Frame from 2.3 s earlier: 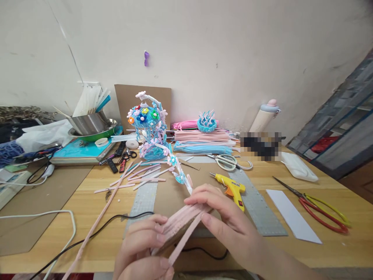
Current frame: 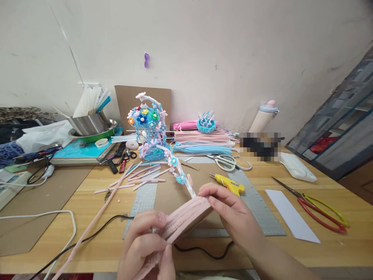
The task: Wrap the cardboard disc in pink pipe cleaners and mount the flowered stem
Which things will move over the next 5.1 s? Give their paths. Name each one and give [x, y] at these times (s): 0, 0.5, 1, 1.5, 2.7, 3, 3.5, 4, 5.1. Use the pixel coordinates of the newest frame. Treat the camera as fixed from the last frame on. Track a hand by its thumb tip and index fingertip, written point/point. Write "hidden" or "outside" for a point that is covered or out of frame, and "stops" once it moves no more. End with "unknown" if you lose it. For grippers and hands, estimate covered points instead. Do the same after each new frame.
pink-rimmed cardboard disc with flowered stem: [184, 222] [182, 223] [188, 223] [189, 222] [187, 210] [187, 210] [187, 212] [187, 214] hidden
long pink pipe cleaner: [86, 232] [85, 234] [96, 237] [99, 235] [81, 240] [81, 243] [81, 243] [89, 239] hidden
left hand: [160, 239]/[169, 251] [167, 239]/[176, 253] [168, 242]/[175, 252] [171, 239]/[179, 248] unknown
right hand: [210, 197]/[200, 198] [193, 219]/[182, 210] [202, 211]/[194, 206] [199, 222]/[195, 208] [195, 201]/[193, 195] [194, 205]/[193, 200] [198, 209]/[190, 194] [209, 204]/[197, 192] [248, 226]/[219, 197]

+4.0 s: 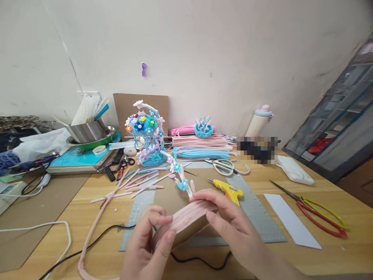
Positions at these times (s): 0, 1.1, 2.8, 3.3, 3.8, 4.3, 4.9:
pink-rimmed cardboard disc with flowered stem: [184, 223] hidden hidden hidden hidden [182, 234] [188, 224]
long pink pipe cleaner: [83, 254] hidden hidden hidden hidden [86, 259] [86, 262]
right hand: [206, 212]/[193, 200] [243, 235]/[214, 206] [245, 200]/[223, 199] [238, 188]/[235, 207] [224, 202]/[200, 190] [185, 237]/[175, 221] [198, 217]/[190, 210]

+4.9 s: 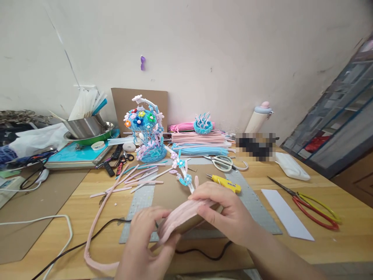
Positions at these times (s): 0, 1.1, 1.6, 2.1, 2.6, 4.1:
long pink pipe cleaner: [87, 252] [97, 251] [85, 255] [96, 251] [104, 244] [109, 200]
left hand: [172, 231]/[170, 215] [176, 234]/[189, 237] [169, 238]/[186, 222] [160, 227]/[173, 224] [155, 228]/[161, 220] [178, 210]/[186, 209]
right hand: [197, 209]/[189, 203] [196, 208]/[186, 202] [194, 213]/[185, 206] [193, 206]/[187, 203] [194, 201]/[188, 197] [188, 206]/[181, 207]

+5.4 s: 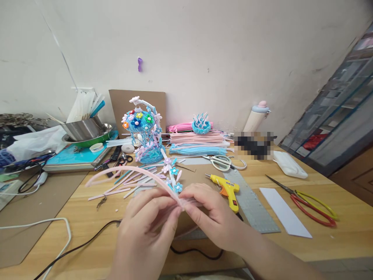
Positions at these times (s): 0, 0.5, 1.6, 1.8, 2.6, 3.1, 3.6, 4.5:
pink-rimmed cardboard disc with flowered stem: [182, 217] [183, 218] [182, 217] [182, 218] [179, 217] [179, 213] [180, 215] [174, 220]
long pink pipe cleaner: [134, 169] [134, 201] [117, 215] [109, 198] [113, 218] [111, 217] [115, 218] [121, 216]
left hand: [173, 208]/[178, 206] [172, 210]/[177, 207] [177, 207]/[173, 214] [171, 211]/[173, 216] [170, 215]/[151, 239] [166, 209]/[154, 235] [168, 213]/[159, 245] [160, 220]/[147, 256]
right hand: [185, 203]/[177, 204] [183, 204]/[176, 205] [183, 207]/[176, 207] [183, 208]/[176, 208] [185, 215]/[177, 212] [188, 207]/[179, 205] [190, 197]/[183, 207] [184, 194]/[189, 218]

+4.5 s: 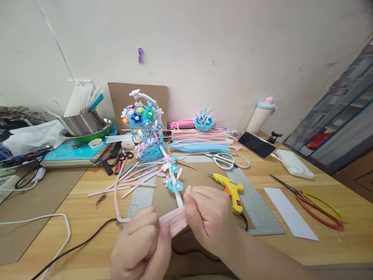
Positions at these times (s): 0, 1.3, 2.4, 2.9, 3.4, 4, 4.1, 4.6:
pink-rimmed cardboard disc with flowered stem: [178, 223] [174, 229] [179, 223] [190, 225] [190, 224] [188, 220] [188, 219] [186, 218]
long pink pipe cleaner: [119, 219] [118, 220] [94, 235] [100, 234] [100, 233] [101, 231] stops
left hand: [161, 223]/[148, 265] [156, 223]/[136, 267] [164, 226]/[163, 245] [186, 215]/[191, 209] [179, 227]/[187, 229] [178, 215]/[186, 225] [176, 216]/[183, 224] [175, 220]/[181, 219]
right hand: [188, 195]/[193, 221] [187, 196]/[192, 223] [188, 187]/[198, 210] [184, 184]/[192, 204] [185, 183]/[191, 204] [187, 184]/[195, 205] stops

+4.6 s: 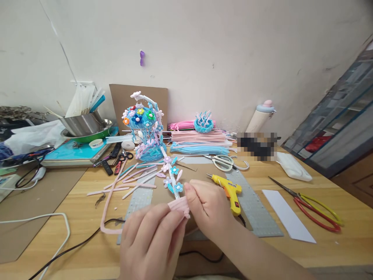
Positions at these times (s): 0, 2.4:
pink-rimmed cardboard disc with flowered stem: [184, 218] [190, 210]
long pink pipe cleaner: [103, 229] [109, 222]
white-handled scissors: [221, 162] [214, 246]
right hand: [186, 185]/[195, 205] outside/[210, 264]

